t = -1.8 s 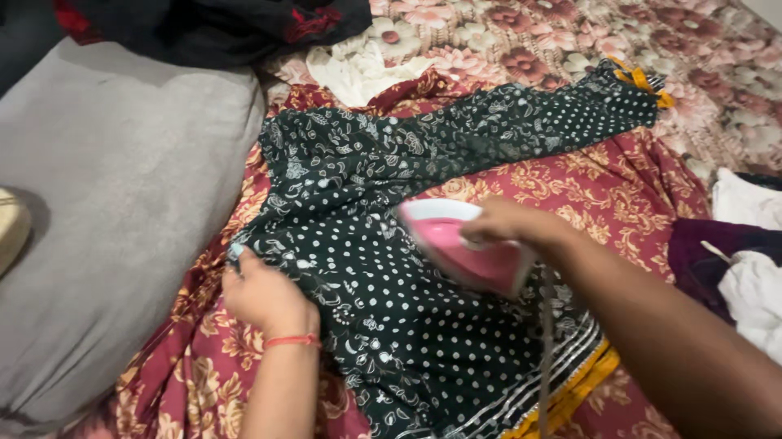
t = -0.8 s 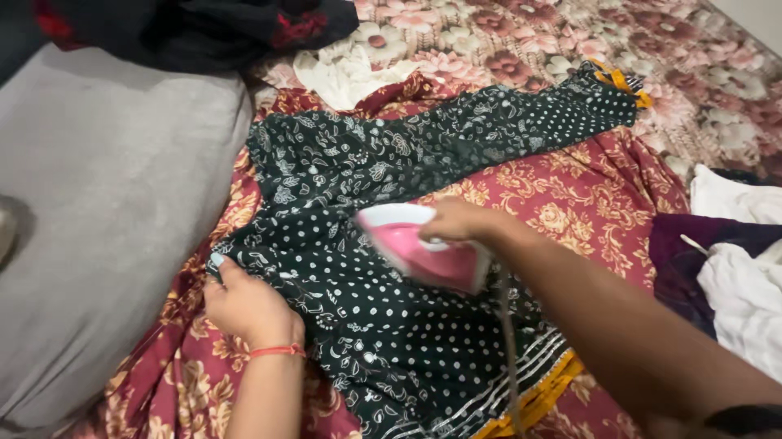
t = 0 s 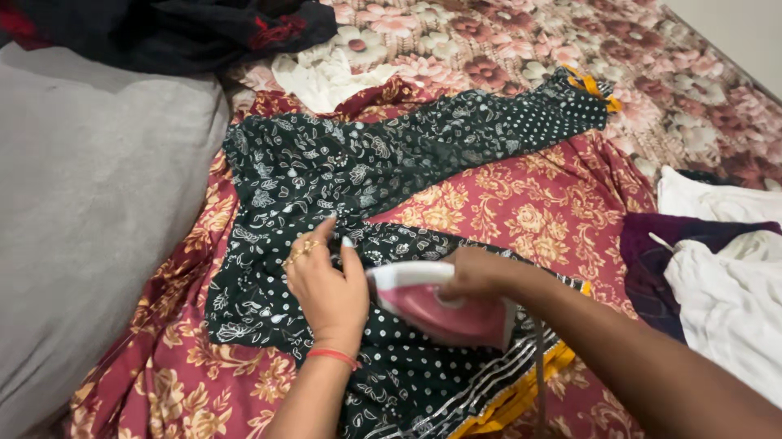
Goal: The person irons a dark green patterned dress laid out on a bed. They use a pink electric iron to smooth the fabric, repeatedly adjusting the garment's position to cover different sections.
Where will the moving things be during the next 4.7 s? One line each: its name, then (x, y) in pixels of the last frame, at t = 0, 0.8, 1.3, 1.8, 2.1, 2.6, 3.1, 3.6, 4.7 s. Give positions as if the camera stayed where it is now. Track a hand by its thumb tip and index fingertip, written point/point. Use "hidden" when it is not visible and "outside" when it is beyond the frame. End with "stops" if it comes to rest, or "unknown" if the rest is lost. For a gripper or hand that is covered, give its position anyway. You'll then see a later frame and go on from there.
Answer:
pink and white electric iron: (442, 304) (640, 316) (716, 270) (701, 268) (714, 272) (700, 269) (598, 297) (518, 328) (603, 310)
dark green patterned garment: (348, 219) (404, 215) (440, 206) (547, 191) (503, 198) (549, 193) (464, 195) stops
left hand: (349, 246)/(330, 221) (550, 292)/(547, 249) (599, 146)/(587, 139) (604, 291)/(584, 245) (596, 292)/(595, 262) (586, 316)/(585, 295) (398, 301)/(407, 267) (353, 296)/(357, 269) (363, 285)/(366, 258)
right hand: (447, 297)/(448, 285) (657, 292)/(654, 306) (722, 261)/(721, 267) (711, 260)/(708, 266) (727, 262)/(721, 269) (712, 259)/(700, 260) (596, 268)/(593, 278) (517, 300)/(510, 295) (599, 273)/(596, 284)

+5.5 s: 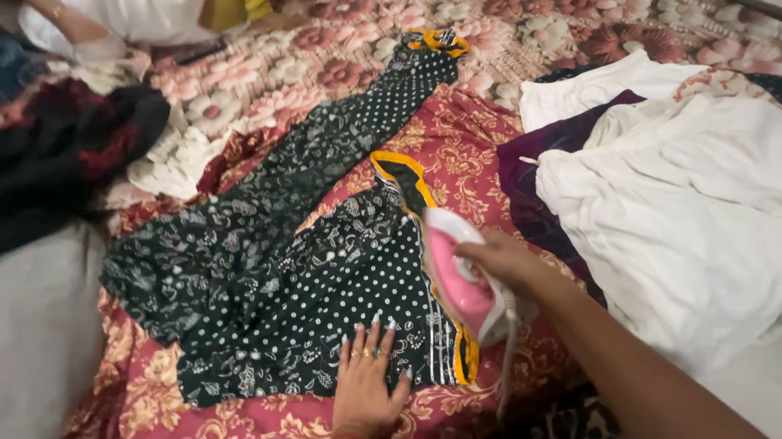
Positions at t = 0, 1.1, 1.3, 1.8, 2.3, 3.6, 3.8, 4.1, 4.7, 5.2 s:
pink and white electric iron: (467, 276) (584, 186) (644, 163) (474, 272) (497, 283) (500, 255) (495, 255) (493, 252) (444, 320) (453, 297)
dark green patterned garment: (283, 246) (288, 251) (280, 263) (322, 272) (306, 287) (278, 307) (299, 300) (317, 307) (317, 301) (294, 311)
left hand: (406, 379)/(387, 327) (526, 304)/(513, 281) (588, 318)/(575, 298) (277, 338)/(278, 378) (211, 388)/(229, 379) (331, 356)/(307, 325) (396, 379)/(396, 346) (430, 427)/(436, 404) (239, 367)/(178, 389) (140, 387)/(161, 367)
right hand: (460, 255)/(463, 256) (583, 163)/(589, 178) (615, 144)/(621, 159) (468, 248)/(467, 248) (470, 255)/(481, 261) (487, 231)/(495, 245) (488, 229)/(498, 245) (483, 231)/(497, 249) (434, 301)/(453, 304) (438, 286)/(461, 287)

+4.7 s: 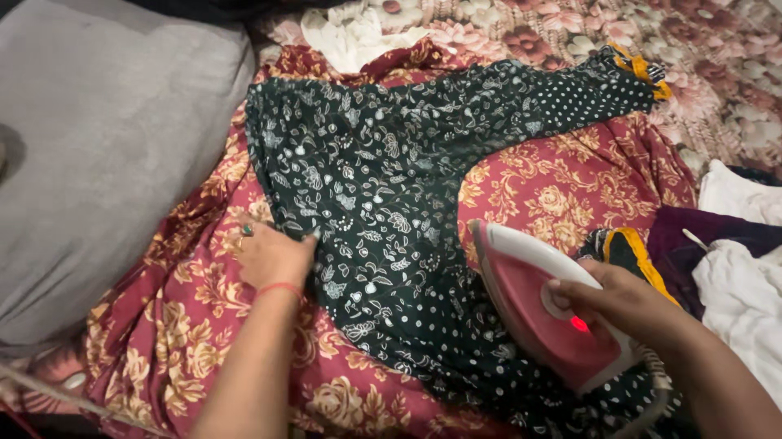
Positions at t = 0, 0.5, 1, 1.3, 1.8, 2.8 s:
pink and white electric iron: (552, 307) (582, 291) (453, 318) (445, 263) (615, 319) (583, 302)
dark green patterned garment: (430, 219) (401, 216) (393, 212) (379, 200) (374, 208) (358, 218)
left hand: (318, 235)/(255, 221) (228, 197)/(249, 192) (227, 198)/(252, 191) (222, 199)/(250, 190) (171, 203)/(203, 189) (164, 212)/(199, 203)
right hand: (559, 284)/(567, 298) (580, 273)/(590, 287) (450, 312)/(454, 294) (438, 243)/(447, 240) (608, 303)/(608, 303) (588, 297)/(592, 295)

